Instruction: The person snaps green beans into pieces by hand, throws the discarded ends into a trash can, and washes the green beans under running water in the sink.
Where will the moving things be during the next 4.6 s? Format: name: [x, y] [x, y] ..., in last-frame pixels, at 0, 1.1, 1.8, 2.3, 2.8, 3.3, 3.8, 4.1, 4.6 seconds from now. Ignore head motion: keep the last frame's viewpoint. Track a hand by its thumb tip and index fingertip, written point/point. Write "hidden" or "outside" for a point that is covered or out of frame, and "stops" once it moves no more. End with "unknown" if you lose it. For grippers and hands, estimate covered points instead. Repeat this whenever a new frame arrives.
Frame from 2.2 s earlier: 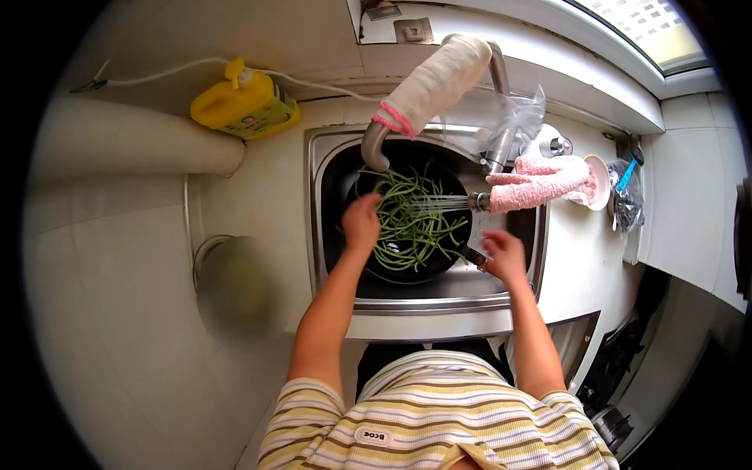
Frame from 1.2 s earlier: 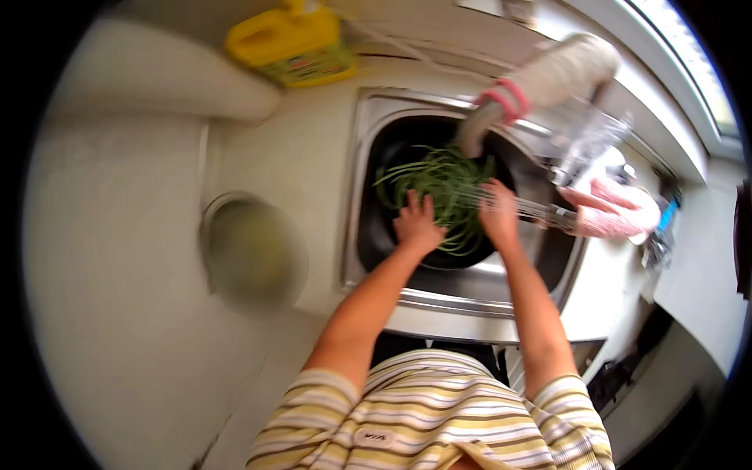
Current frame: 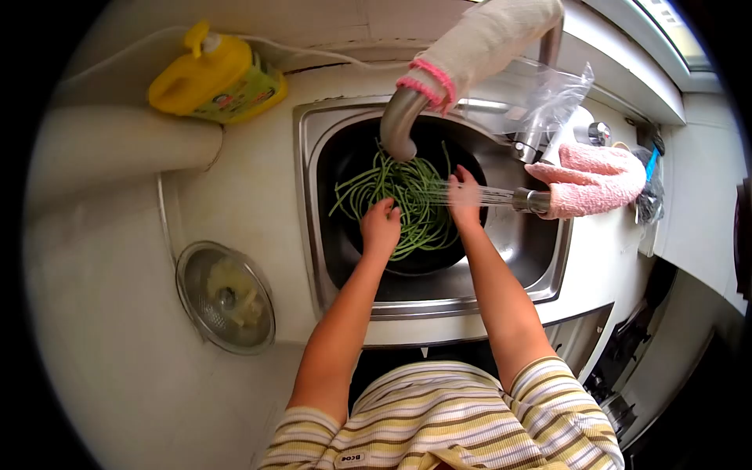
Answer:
bunch of long green beans: [405, 206] [404, 207] [411, 208] [424, 221] [426, 216] [433, 223] [423, 226] [425, 232] [431, 227]
left hand: [399, 209]/[390, 201] [385, 194]/[408, 191] [381, 190]/[382, 189] [417, 196]/[412, 192] [391, 210]/[391, 205] [417, 176]/[413, 173] [430, 258]/[429, 255] [405, 270]/[406, 271] [447, 193]/[458, 193]
right hand: [451, 173]/[459, 166] [390, 214]/[399, 193] [421, 189]/[437, 175] [471, 210]/[469, 207] [504, 243]/[511, 227] [477, 242]/[482, 239] [459, 198]/[447, 195] [489, 185]/[482, 180] [448, 230]/[439, 243]

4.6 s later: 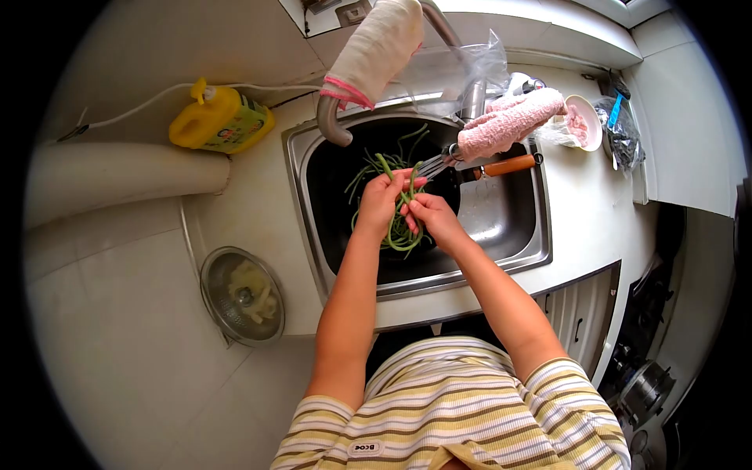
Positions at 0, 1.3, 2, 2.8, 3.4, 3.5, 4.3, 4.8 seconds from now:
bunch of long green beans: [397, 202] [364, 213] [392, 204] [389, 203] [394, 210] [394, 206] [395, 204] [365, 219]
left hand: [400, 171]/[413, 170] [199, 211]/[214, 217] [364, 177]/[377, 182] [367, 190]/[373, 194] [381, 212]/[382, 223] [397, 208]/[400, 205] [406, 211]/[411, 217] [301, 197]/[325, 207]
right hand: [409, 201]/[404, 214] [414, 223]/[416, 201] [407, 202]/[411, 189] [427, 215]/[420, 180] [416, 194]/[414, 197] [407, 201]/[407, 203] [398, 198]/[393, 197] [390, 242]/[383, 226]

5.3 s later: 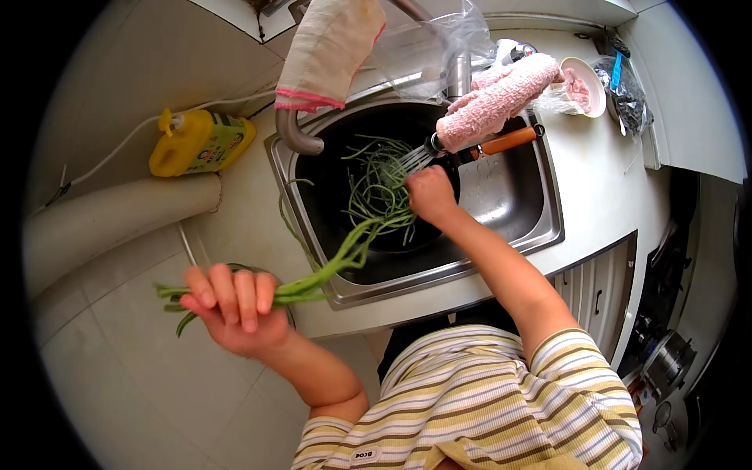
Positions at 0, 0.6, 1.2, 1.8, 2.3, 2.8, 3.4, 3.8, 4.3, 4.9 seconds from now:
bunch of long green beans: [347, 247] [377, 220] [347, 249] [372, 213] [362, 228] [359, 229] [366, 217] [382, 197] stops
left hand: [179, 299]/[209, 307] [358, 193]/[363, 191] [241, 256]/[261, 263] [367, 196]/[372, 195] [320, 207]/[326, 211] [331, 208]/[335, 211] [344, 187]/[350, 186] [382, 172]/[376, 170] [401, 181]/[391, 173] [402, 187]/[402, 179]
right hand: [415, 190]/[417, 188] [375, 200]/[384, 193] [429, 190]/[427, 190] [373, 212]/[377, 204] [388, 155]/[392, 139] [367, 168]/[378, 163] [365, 164]/[371, 169] [393, 178]/[390, 176] [407, 181]/[402, 181] [405, 186]/[397, 186]

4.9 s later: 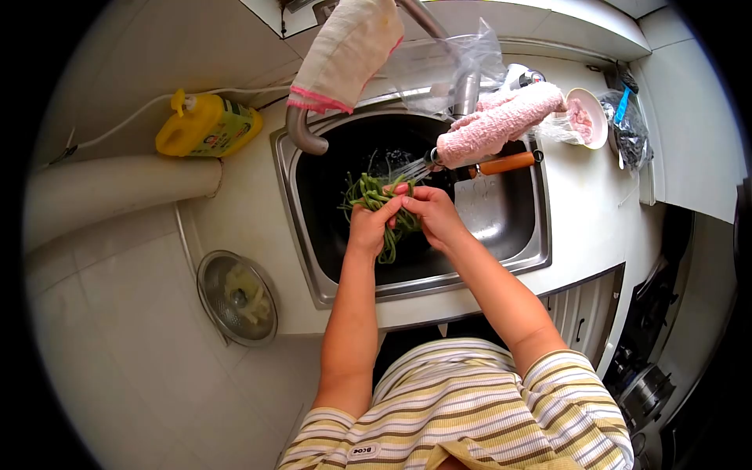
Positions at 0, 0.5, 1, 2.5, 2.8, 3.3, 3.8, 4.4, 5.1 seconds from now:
bunch of long green beans: [382, 206] [385, 204] [390, 204] [335, 260] [314, 245] [385, 214] [374, 228] [319, 251] [363, 218]
left hand: [398, 196]/[400, 188] [406, 203]/[405, 195] [396, 201]/[398, 199] [174, 289]/[192, 273] [284, 235]/[281, 223] [404, 226]/[401, 222] [381, 235]/[384, 225] [272, 244]/[272, 232] [382, 225]/[380, 219]
right hand: [402, 196]/[393, 195] [406, 203]/[410, 196] [398, 202]/[381, 178] [418, 203]/[418, 199] [431, 207]/[431, 202] [417, 219]/[420, 208] [415, 211]/[419, 203] [414, 209]/[413, 207] [427, 219]/[430, 214]

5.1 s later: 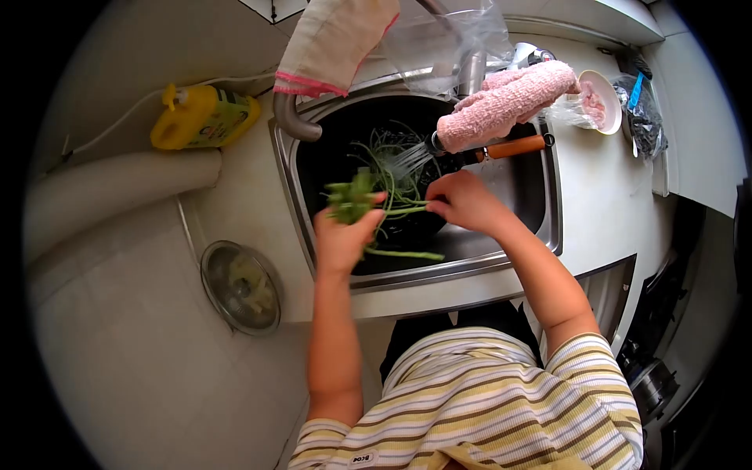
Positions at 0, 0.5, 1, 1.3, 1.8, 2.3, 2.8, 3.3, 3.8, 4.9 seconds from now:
bunch of long green beans: [362, 206] [361, 215] [361, 226] [370, 227] [359, 221] [351, 236] [289, 285] [377, 206] [297, 254] [317, 252]
left hand: [382, 213]/[380, 207] [350, 188]/[352, 188] [327, 198]/[334, 197] [329, 199]/[340, 196] [378, 214]/[369, 201] [345, 235]/[346, 228] [192, 330]/[200, 315] [396, 217]/[392, 198] [234, 259]/[240, 248] [259, 265]/[254, 251]
right hand: [430, 206]/[433, 201] [444, 198]/[440, 190] [438, 226]/[432, 217] [416, 234]/[412, 227] [363, 210]/[359, 195] [383, 201]/[376, 194] [439, 188]/[441, 184] [421, 201]/[426, 192] [413, 215]/[410, 211] [433, 201]/[431, 199]

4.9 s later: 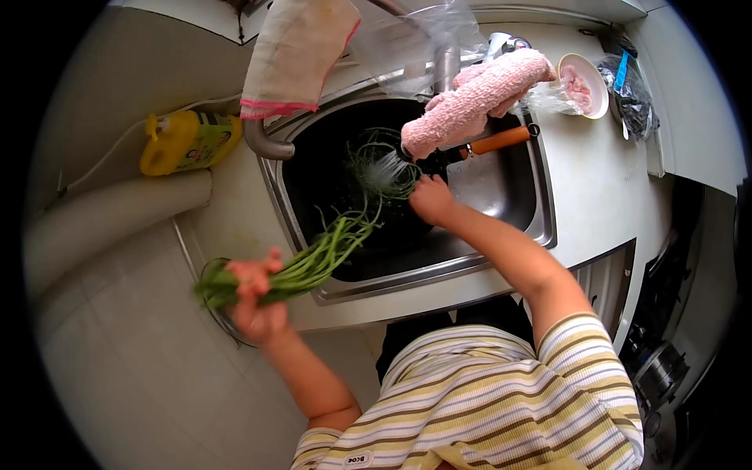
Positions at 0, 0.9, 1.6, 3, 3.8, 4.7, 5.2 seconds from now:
bunch of long green beans: [300, 268] [328, 259] [284, 320] [315, 226] [302, 231] [305, 233] [302, 240]
left hand: [246, 285]/[240, 272] [335, 245]/[325, 231] [231, 350]/[235, 337] [328, 213]/[317, 206] [319, 220]/[306, 201] [313, 215]/[301, 204] [316, 234]/[300, 215]
right hand: [420, 203]/[419, 200] [341, 251]/[340, 247] [386, 177]/[379, 174] [363, 209]/[364, 206] [328, 232]/[314, 195] [335, 234]/[326, 206] [300, 252]/[303, 201]

